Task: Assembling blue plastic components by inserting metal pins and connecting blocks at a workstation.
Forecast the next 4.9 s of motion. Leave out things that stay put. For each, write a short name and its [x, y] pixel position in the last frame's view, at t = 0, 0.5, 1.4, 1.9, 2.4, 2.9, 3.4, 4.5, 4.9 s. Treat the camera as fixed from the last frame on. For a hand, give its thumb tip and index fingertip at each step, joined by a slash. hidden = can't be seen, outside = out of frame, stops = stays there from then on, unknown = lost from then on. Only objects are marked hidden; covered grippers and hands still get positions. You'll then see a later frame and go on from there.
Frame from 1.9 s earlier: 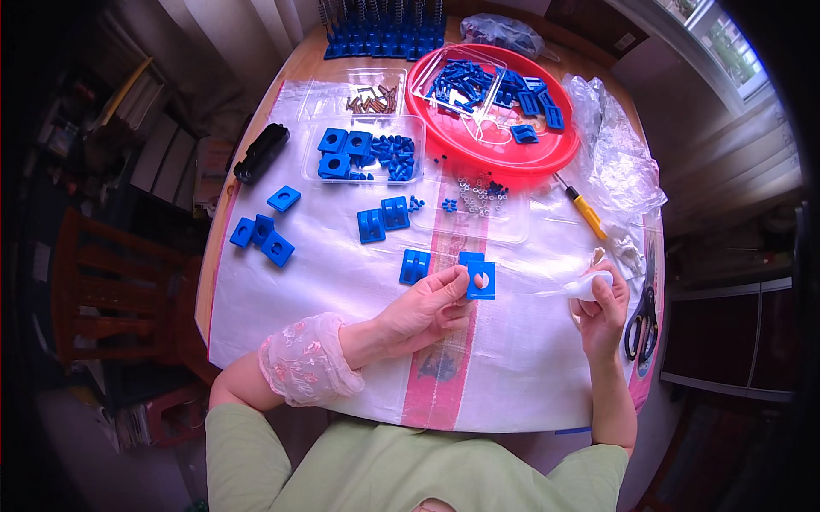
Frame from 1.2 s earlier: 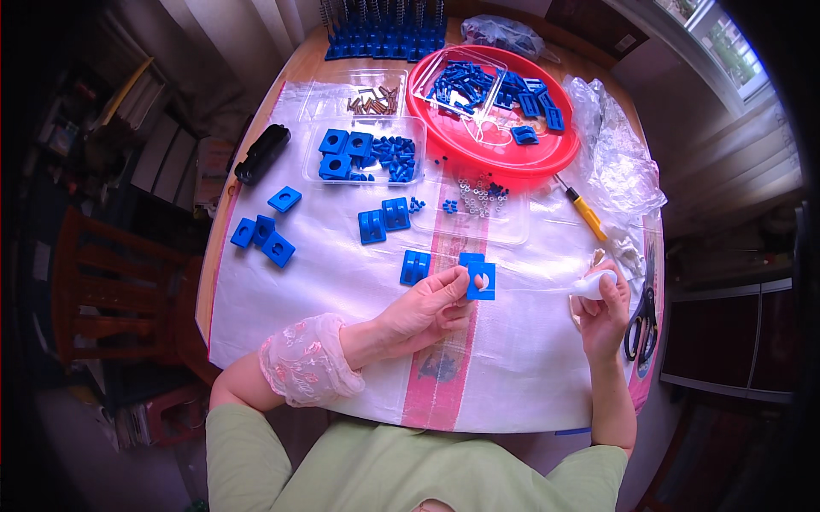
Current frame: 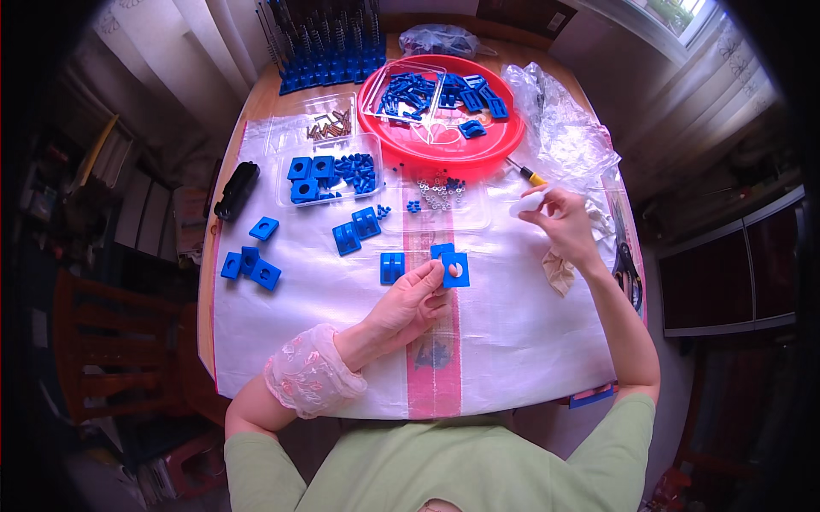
blue square plate with round hole: [455, 270] [455, 270] [451, 267] [449, 266] [478, 275] [462, 304] [470, 293] [473, 265] [459, 274]
small white glue bottle: [528, 205] [512, 205] stops
blue ribbed block: [392, 268] [392, 268] [392, 268] [392, 268] [392, 268] [392, 268] [392, 268] [429, 258] [449, 279]
left hand: [439, 263]/[457, 272] [438, 262]/[455, 274] [429, 261]/[457, 264] [430, 264]/[451, 270] [440, 274]/[472, 279] [455, 298]/[479, 291] [451, 291]/[479, 302] [418, 250]/[433, 253] [438, 275]/[462, 270]
right hand: [525, 217]/[529, 206] [512, 214]/[527, 209] [457, 298]/[445, 238] [452, 296]/[436, 243] [492, 290]/[492, 256] [488, 305]/[481, 284] [481, 310]/[478, 272] [484, 288]/[484, 246] [469, 296]/[467, 255]

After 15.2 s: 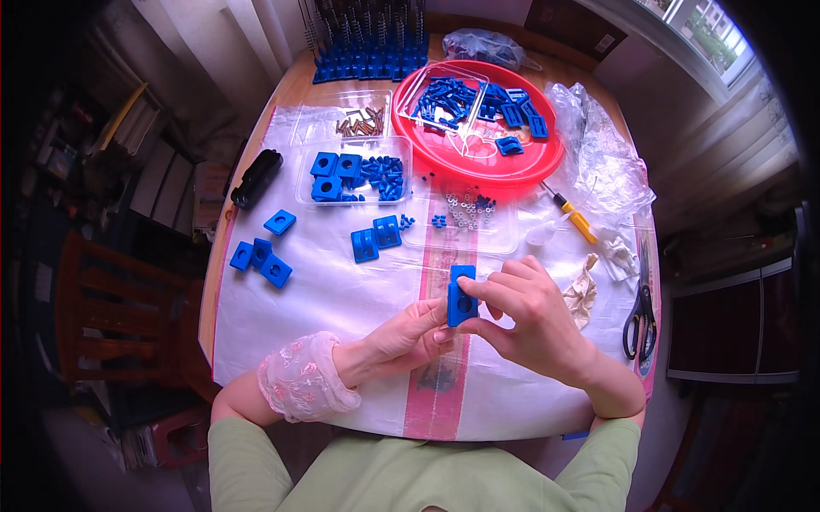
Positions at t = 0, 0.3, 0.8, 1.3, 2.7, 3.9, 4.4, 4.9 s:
left hand: [445, 294]/[471, 311] [445, 301]/[468, 312] [443, 294]/[468, 312] [445, 302]/[467, 313] [446, 300]/[469, 309] [448, 299]/[471, 300] [448, 298]/[470, 296] [448, 298]/[472, 291]

